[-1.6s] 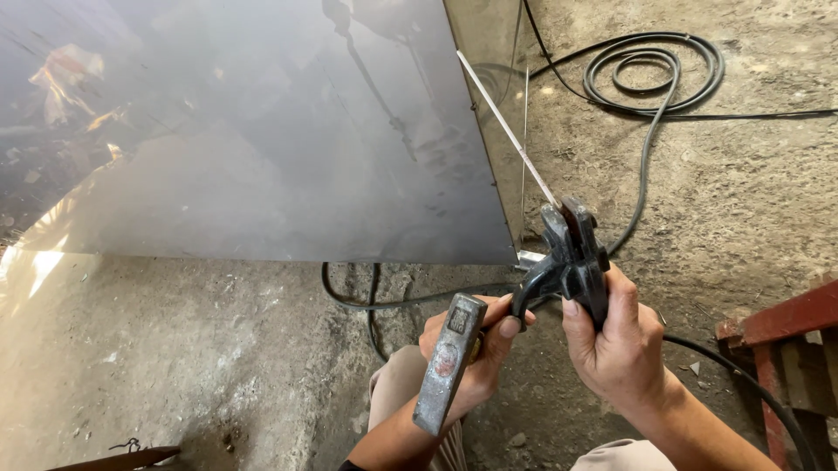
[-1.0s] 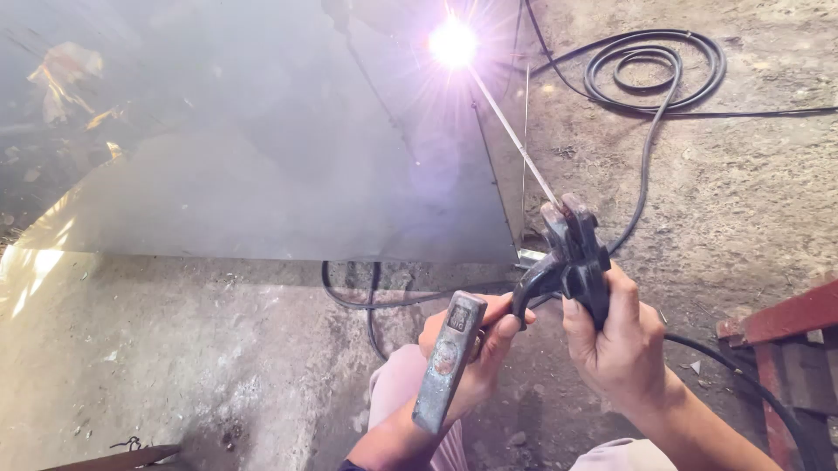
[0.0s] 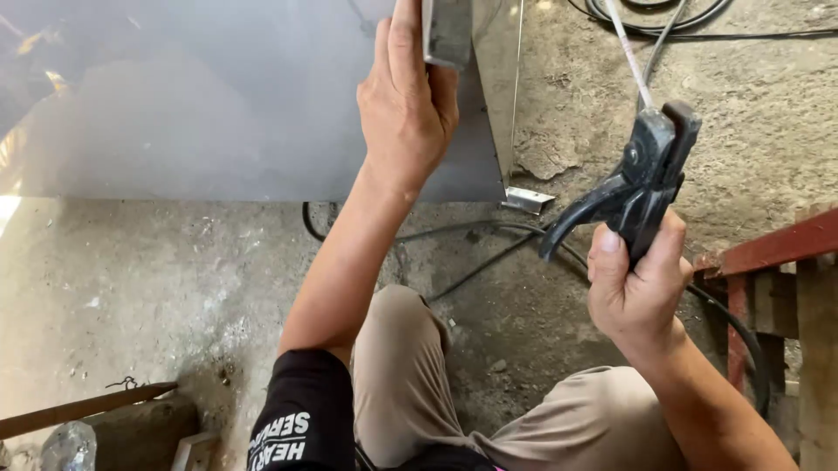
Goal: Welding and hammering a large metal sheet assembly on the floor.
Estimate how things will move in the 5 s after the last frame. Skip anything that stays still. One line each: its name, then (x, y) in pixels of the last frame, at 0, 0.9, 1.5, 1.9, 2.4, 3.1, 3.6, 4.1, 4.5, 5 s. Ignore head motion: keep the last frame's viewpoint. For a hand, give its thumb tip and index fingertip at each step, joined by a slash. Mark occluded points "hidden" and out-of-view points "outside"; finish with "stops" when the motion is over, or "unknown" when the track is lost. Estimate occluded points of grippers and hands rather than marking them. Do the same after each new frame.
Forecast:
black electrode holder with welding rod: (644, 194) (654, 197) (687, 192) (600, 216) (584, 210) (577, 209) stops
yellow-handled hammer: (439, 33) (438, 61) (363, 105) (389, 69) (389, 65) (399, 48) (400, 44) (401, 40) (401, 37) (403, 30)
left hand: (433, 54)/outside (467, 37)/outside (421, 41)/(431, 25) (411, 44)/(396, 52) (416, 44)/(406, 47) (428, 31)/(408, 15) (429, 33)/(408, 5) (427, 33)/outside (424, 33)/outside (413, 39)/outside
right hand: (611, 230)/(630, 207) (616, 232)/(637, 214) (634, 232)/(650, 232) (580, 247)/(608, 221) (569, 244)/(595, 218) (567, 241)/(595, 211) stops

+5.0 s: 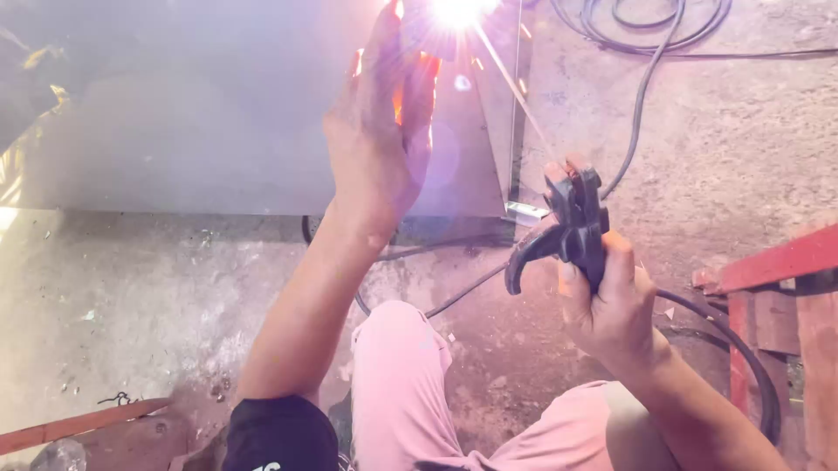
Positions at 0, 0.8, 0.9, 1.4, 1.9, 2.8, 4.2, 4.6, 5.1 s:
black electrode holder with welding rod: (576, 230) (622, 234) (625, 227) (604, 227) (583, 233) (577, 181) stops
yellow-handled hammer: (412, 59) (436, 123) (427, 118) (388, 161) (446, 223) (461, 277) (466, 279) stops
left hand: (422, 66)/(391, 8) (464, 103)/(436, 52) (466, 106)/(435, 55) (418, 162)/(399, 138) (483, 231)/(466, 205) (490, 262)/(478, 224) (502, 271)/(482, 235) stops
right hand: (567, 261)/(594, 232) (589, 264)/(610, 254) (592, 263)/(610, 253) (572, 260)/(599, 248) (561, 262)/(593, 256) (546, 223)/(587, 216) (546, 224)/(578, 218) (546, 224)/(581, 217) (553, 230)/(587, 220)

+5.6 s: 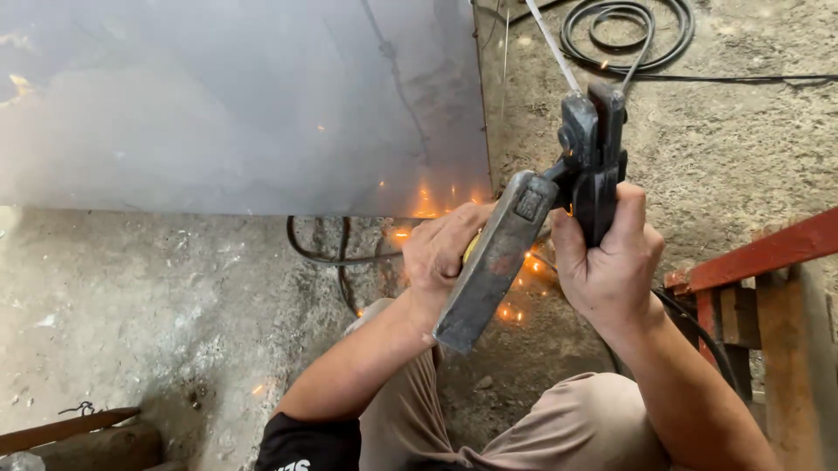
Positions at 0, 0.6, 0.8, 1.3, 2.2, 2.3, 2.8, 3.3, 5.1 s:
black electrode holder with welding rod: (592, 167) (589, 157) (589, 156) (597, 159) (602, 158) (626, 158) (637, 161) (658, 170) (685, 181)
yellow-handled hammer: (487, 256) (484, 249) (485, 247) (491, 247) (494, 241) (487, 205) (409, 15) hidden (615, 164)
left hand: (514, 245)/(507, 201) (512, 232)/(501, 198) (511, 242)/(499, 206) (516, 235)/(509, 199) (519, 225)/(516, 193) (526, 206)/(506, 177) (432, 3)/outside unknown
right hand: (559, 206)/(597, 196) (557, 199)/(589, 192) (558, 204)/(592, 191) (562, 199)/(597, 189) (566, 198)/(595, 188) (581, 198)/(605, 189) (600, 199)/(618, 198) (609, 200)/(628, 209) (585, 209)/(591, 204)

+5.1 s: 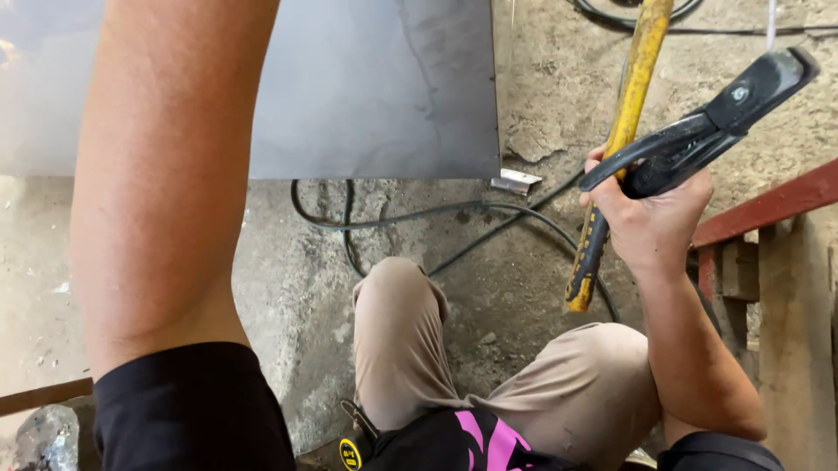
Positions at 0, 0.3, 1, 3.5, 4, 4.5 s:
black electrode holder with welding rod: (700, 133) (705, 137) (693, 137) (679, 139) (681, 142) (681, 154)
yellow-handled hammer: (628, 118) (631, 132) (624, 127) (624, 131) (625, 137) (618, 153)

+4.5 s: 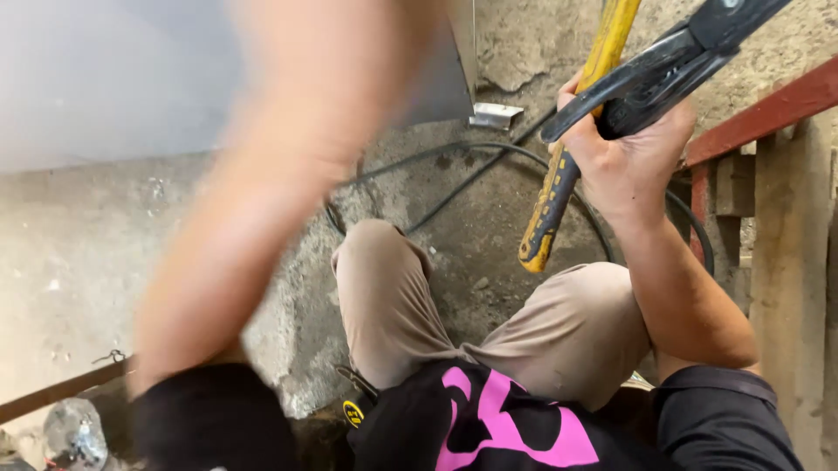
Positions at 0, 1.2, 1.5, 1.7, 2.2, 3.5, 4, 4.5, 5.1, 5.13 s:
black electrode holder with welding rod: (670, 68) (729, 166) (657, 210) (653, 180) (553, 176) (541, 170) (531, 170) (524, 165) stops
yellow-handled hammer: (596, 76) hidden hidden (397, 103) (430, 249) (428, 273) (426, 269) (426, 261) stops
right hand: (567, 104)/(574, 108) (628, 168)/(636, 180) (589, 206)/(593, 223) (591, 206)/(600, 198) (522, 209)/(526, 209) (523, 218)/(521, 200) (517, 213)/(512, 194) stops

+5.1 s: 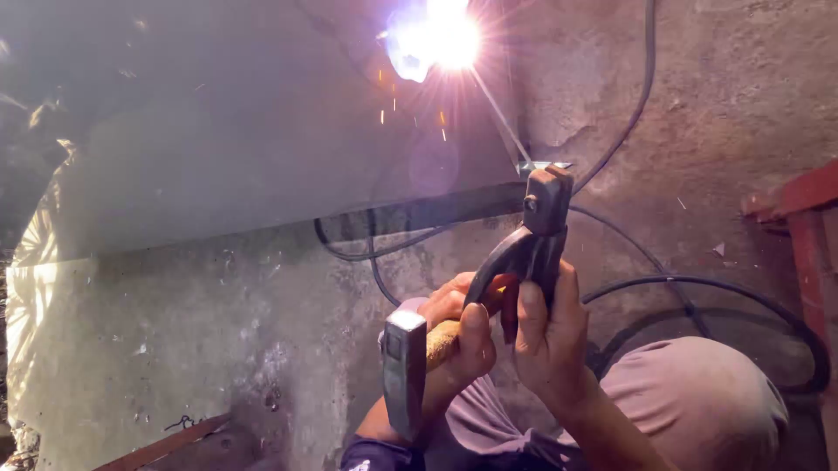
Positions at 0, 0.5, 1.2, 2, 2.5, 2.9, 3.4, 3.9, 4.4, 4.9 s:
black electrode holder with welding rod: (538, 235) (544, 239) (550, 232) (554, 230) (553, 231) (558, 254) (552, 251) (550, 245) (547, 238) (594, 220)
yellow-handled hammer: (441, 341) (441, 348) (440, 353) (446, 349) (446, 347) (449, 333) (445, 334) (444, 334) (445, 323) (415, 175)
left hand: (486, 304)/(497, 305) (488, 303)/(488, 308) (484, 310)/(482, 316) (491, 306)/(483, 312) (492, 311)/(491, 314) (494, 318)/(501, 315) (491, 307)/(494, 308) (486, 305)/(496, 306) (492, 289)/(499, 301) (435, 176)/(420, 174)
right hand: (529, 284)/(523, 267) (531, 287)/(528, 269) (531, 285)/(526, 270) (535, 282)/(527, 269) (538, 286)/(535, 270) (542, 299)/(535, 297) (537, 296)/(530, 287) (537, 293)/(530, 282) (538, 284)/(529, 276) (575, 264)/(564, 269)

